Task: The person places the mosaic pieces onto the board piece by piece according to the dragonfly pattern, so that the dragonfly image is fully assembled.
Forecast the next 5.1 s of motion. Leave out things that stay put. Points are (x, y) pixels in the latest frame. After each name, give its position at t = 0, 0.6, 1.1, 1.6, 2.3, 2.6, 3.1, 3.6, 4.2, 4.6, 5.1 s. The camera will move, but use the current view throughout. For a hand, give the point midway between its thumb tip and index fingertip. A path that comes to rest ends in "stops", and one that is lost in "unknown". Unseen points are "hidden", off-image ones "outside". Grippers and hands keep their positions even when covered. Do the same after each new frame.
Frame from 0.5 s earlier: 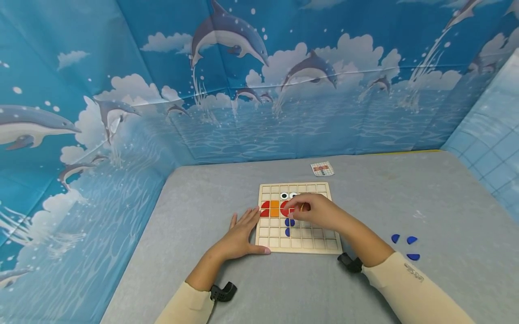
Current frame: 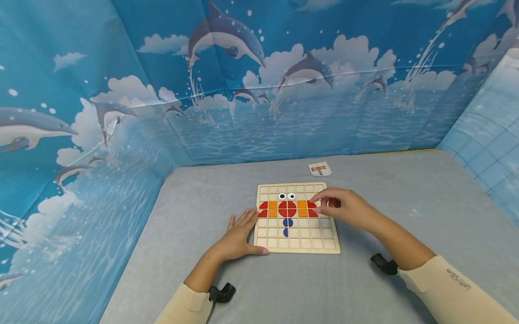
blue semicircle mosaic piece: (410, 255) (410, 255) (410, 255) (410, 255) (409, 256) (404, 252) (377, 237) (346, 227) (317, 224) (303, 225) (293, 230)
right hand: (322, 207) (372, 214) (401, 233) (417, 250) (420, 257) (413, 252) (386, 240) (355, 227) (323, 223) (311, 223) (301, 227)

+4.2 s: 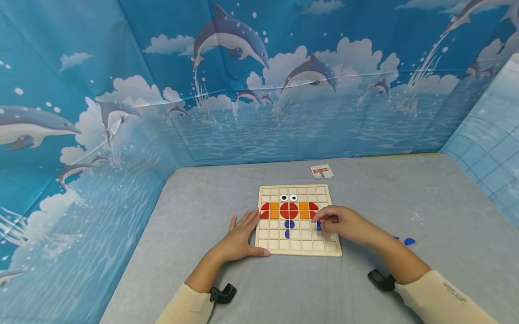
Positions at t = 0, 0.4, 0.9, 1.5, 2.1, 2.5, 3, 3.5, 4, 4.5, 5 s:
blue semicircle mosaic piece: (319, 226) (305, 226) (295, 232) stops
right hand: (326, 224) (313, 225) (303, 229) (303, 232) (304, 232) (302, 231) (304, 233) (307, 226) (335, 214) (368, 213) (388, 219)

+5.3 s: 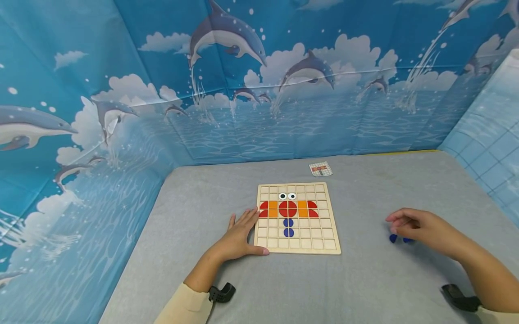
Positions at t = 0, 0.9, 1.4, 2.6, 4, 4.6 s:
blue semicircle mosaic piece: (392, 238) (394, 239) (395, 238) (322, 227) (286, 237) (286, 241)
right hand: (395, 224) (400, 240) (400, 239) (330, 227) (295, 236) (293, 240)

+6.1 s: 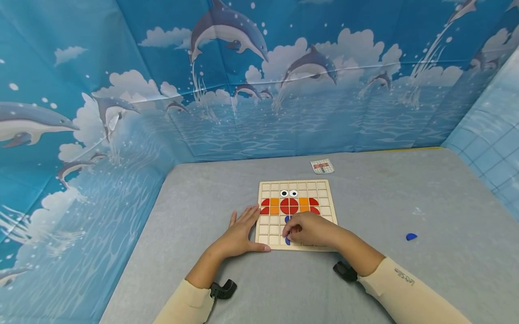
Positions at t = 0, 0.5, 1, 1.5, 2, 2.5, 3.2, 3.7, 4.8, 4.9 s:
blue semicircle mosaic piece: (411, 237) (411, 237) (411, 237) (411, 237) (411, 237) (411, 237) (410, 236) (395, 230) (332, 223) (327, 224)
right hand: (294, 238) (304, 215) (342, 207) (383, 213) (411, 224) (415, 234) (418, 238) (404, 232) (340, 225) (335, 225)

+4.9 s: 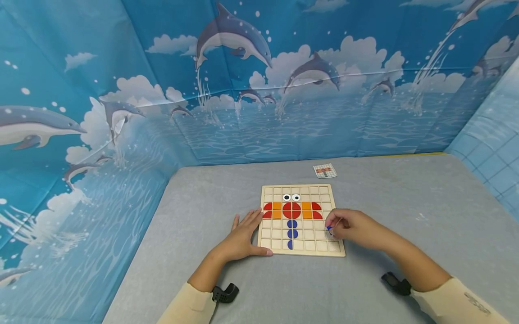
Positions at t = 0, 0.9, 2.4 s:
blue semicircle mosaic piece: (330, 229) (298, 244) (295, 245)
right hand: (338, 230) (306, 240) (305, 243)

